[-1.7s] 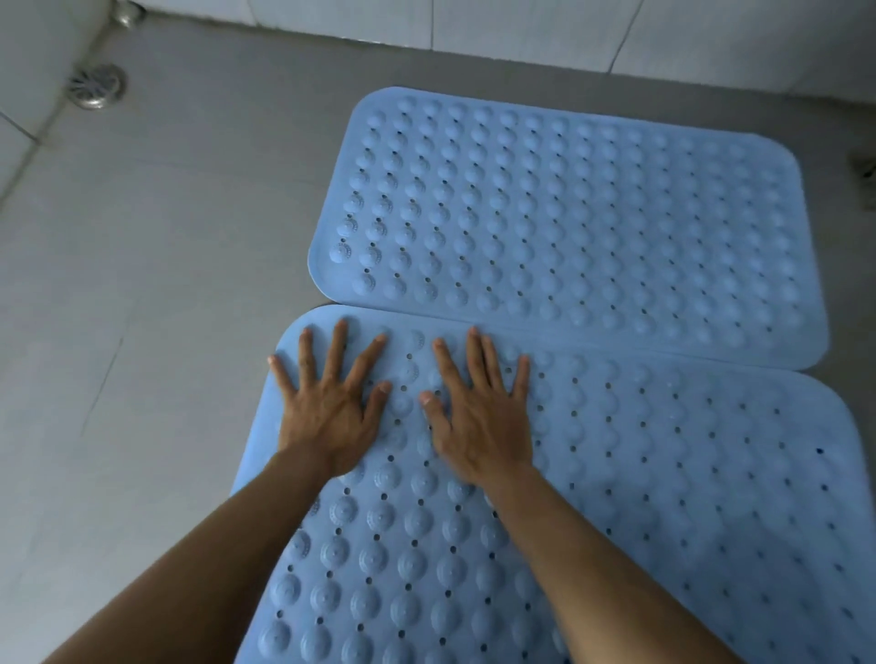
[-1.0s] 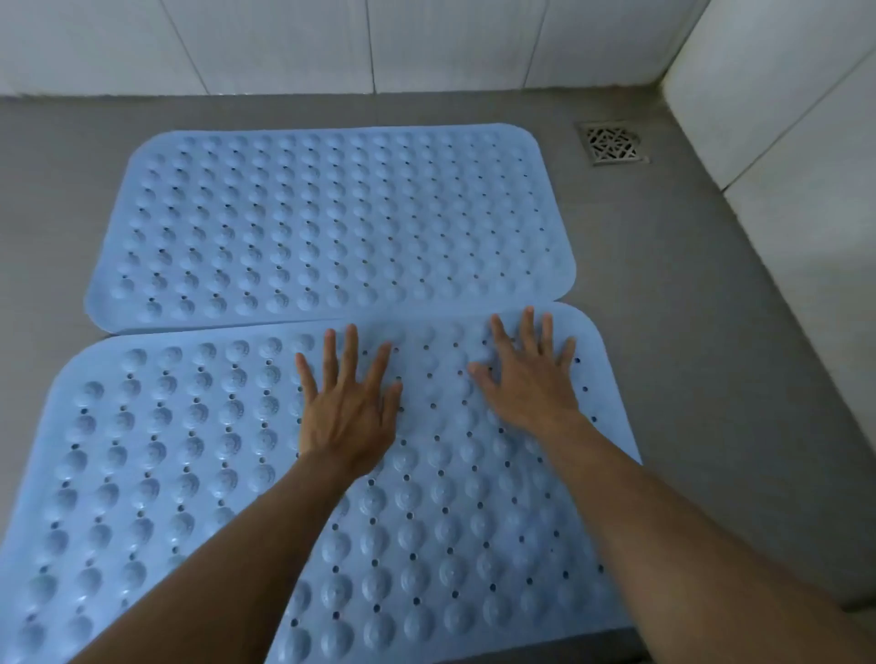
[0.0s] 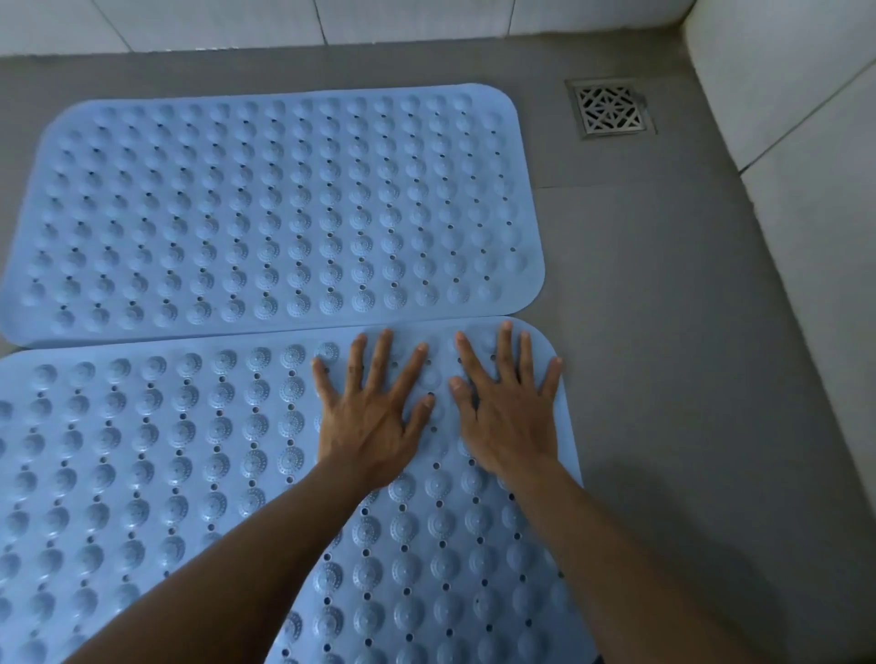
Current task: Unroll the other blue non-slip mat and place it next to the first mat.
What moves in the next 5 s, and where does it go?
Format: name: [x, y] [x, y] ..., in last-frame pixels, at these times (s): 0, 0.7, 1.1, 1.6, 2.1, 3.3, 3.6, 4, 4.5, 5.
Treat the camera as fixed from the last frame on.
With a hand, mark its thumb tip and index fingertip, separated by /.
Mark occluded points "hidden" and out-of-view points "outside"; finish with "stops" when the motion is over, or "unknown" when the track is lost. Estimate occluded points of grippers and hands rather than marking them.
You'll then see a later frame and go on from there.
left hand: [428, 394]/[417, 340] [275, 463]/[281, 397] [55, 587]/[44, 520] [23, 600]/[11, 534] [30, 597]/[11, 533] [385, 584]/[356, 502] [389, 570]/[354, 491] [388, 567]/[356, 489] [354, 552]/[339, 469] unknown
right hand: [460, 377]/[469, 331] [361, 438]/[386, 384] [106, 587]/[157, 497] [87, 604]/[113, 532] [118, 594]/[138, 529] [409, 589]/[464, 501] [413, 582]/[472, 493] [424, 571]/[474, 491] [429, 554]/[471, 485] unknown

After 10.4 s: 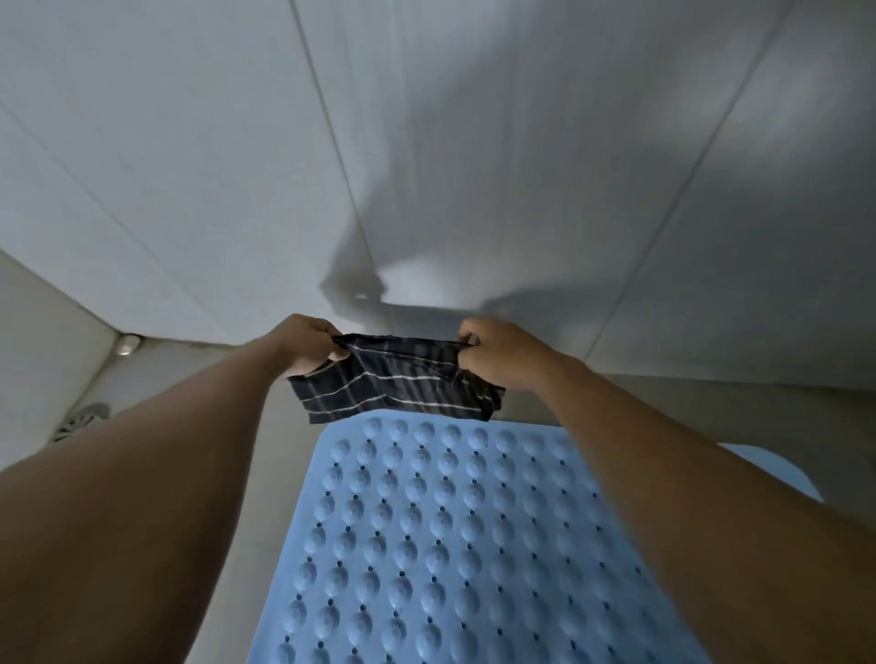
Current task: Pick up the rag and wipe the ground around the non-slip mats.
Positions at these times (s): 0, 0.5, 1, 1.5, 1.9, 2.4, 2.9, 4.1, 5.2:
dark plaid rag: [402, 376] [413, 399] [418, 394] [423, 394] [433, 394] [460, 397] [533, 404] [666, 415] [738, 432]
left hand: [340, 356]/[344, 352] [354, 364]/[358, 349] [399, 394]/[391, 366] [409, 396]/[394, 365] [416, 393]/[400, 362] [446, 394]/[427, 365] [523, 407]/[503, 371] [668, 420]/[640, 381] [738, 435]/[715, 390]
right hand: [463, 355]/[456, 351] [467, 385]/[464, 365] [438, 396]/[450, 363] [438, 402]/[457, 367] [453, 402]/[468, 367] [484, 405]/[496, 369] [571, 412]/[577, 373] [703, 431]/[727, 387] [779, 438]/[816, 416]

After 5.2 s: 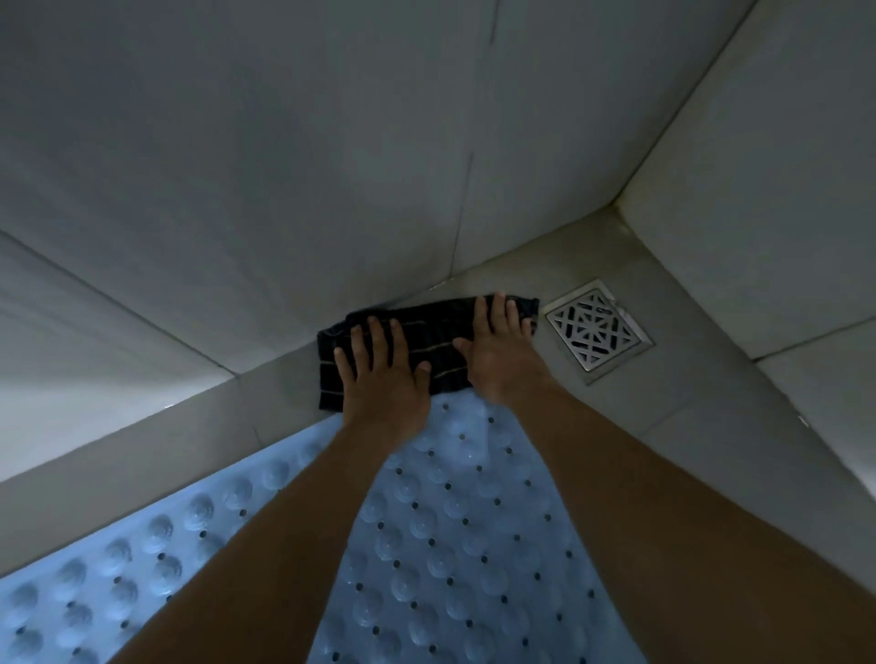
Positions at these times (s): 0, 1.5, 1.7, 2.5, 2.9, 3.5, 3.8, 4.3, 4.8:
dark plaid rag: [431, 348] [557, 359] [562, 361] [631, 395] [628, 393] [637, 395] [654, 414] [690, 459] [690, 467]
left hand: [421, 358]/[389, 317] [550, 338]/[555, 293] [549, 337]/[553, 291] [621, 384]/[583, 338] [619, 379]/[585, 334] [630, 391]/[600, 348] [652, 416]/[614, 379] [695, 461]/[648, 423] [699, 474]/[653, 436]
right hand: [461, 337]/[485, 296] [582, 363]/[631, 352] [586, 369]/[640, 359] [655, 393]/[678, 350] [651, 391]/[670, 346] [659, 391]/[662, 338] [681, 409]/[663, 360] [716, 450]/[696, 397] [716, 458]/[696, 404]

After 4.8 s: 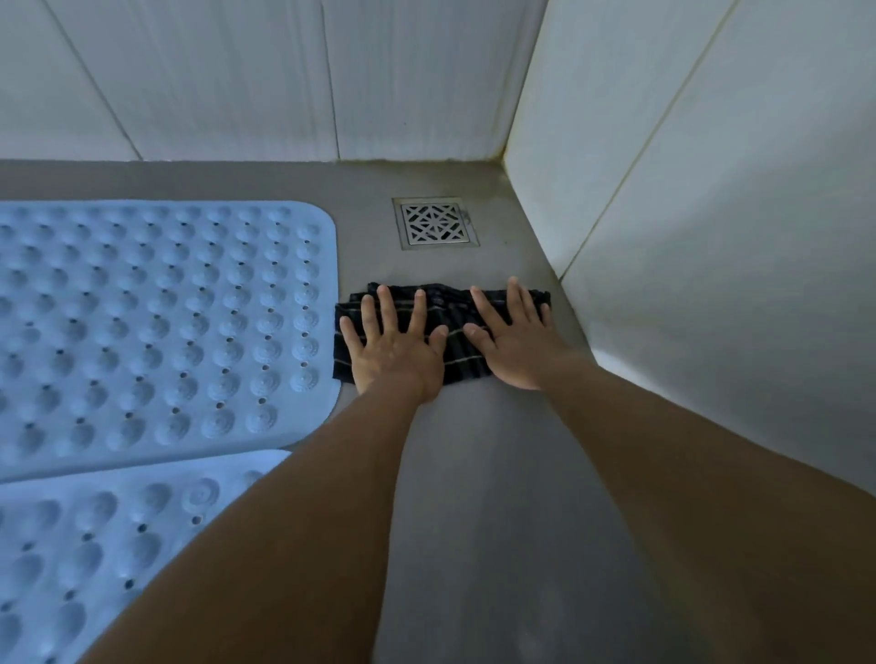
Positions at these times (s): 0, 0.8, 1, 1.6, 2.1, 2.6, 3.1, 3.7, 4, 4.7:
dark plaid rag: [446, 331] [471, 438] [475, 471] [521, 596] outside outside outside outside outside outside
left hand: [439, 322]/[416, 286] [462, 431]/[434, 382] [470, 469]/[437, 416] [511, 600]/[469, 525] outside outside outside outside outside outside
right hand: [469, 326]/[476, 288] [498, 429]/[506, 378] [503, 459]/[509, 403] [555, 594]/[560, 517] outside/[596, 638] outside outside outside outside outside

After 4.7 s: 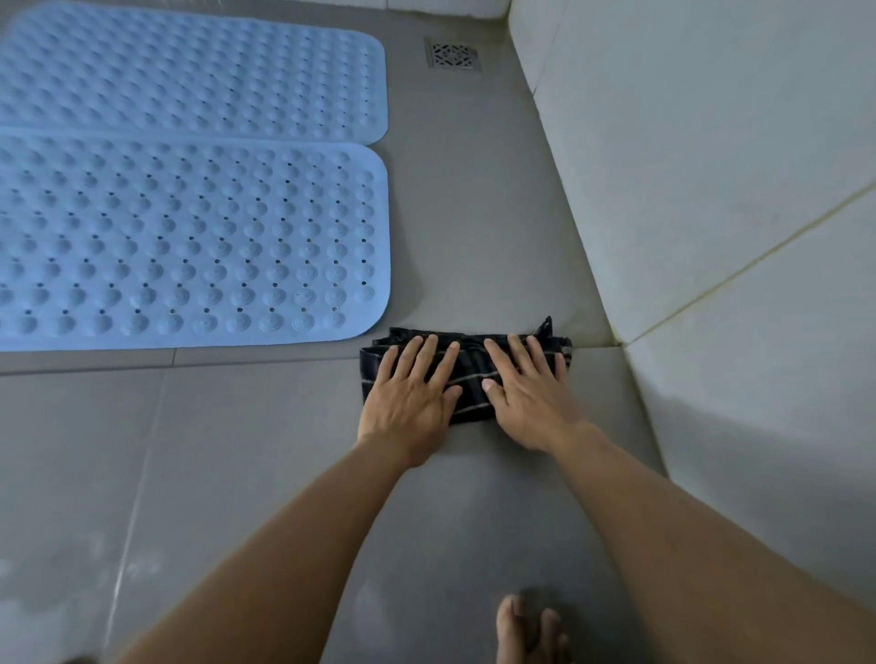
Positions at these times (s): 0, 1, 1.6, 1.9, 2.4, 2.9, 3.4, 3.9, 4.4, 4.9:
dark plaid rag: [467, 374] [303, 398] [182, 403] [104, 408] outside outside outside outside outside outside
left hand: [456, 384]/[450, 342] [276, 408]/[269, 361] [140, 413]/[140, 366] [53, 418]/[59, 371] outside outside outside outside outside outside
right hand: [488, 375]/[492, 335] [306, 407]/[341, 357] [204, 417]/[220, 371] [133, 427]/[146, 377] [4, 430]/[19, 377] outside outside outside outside outside

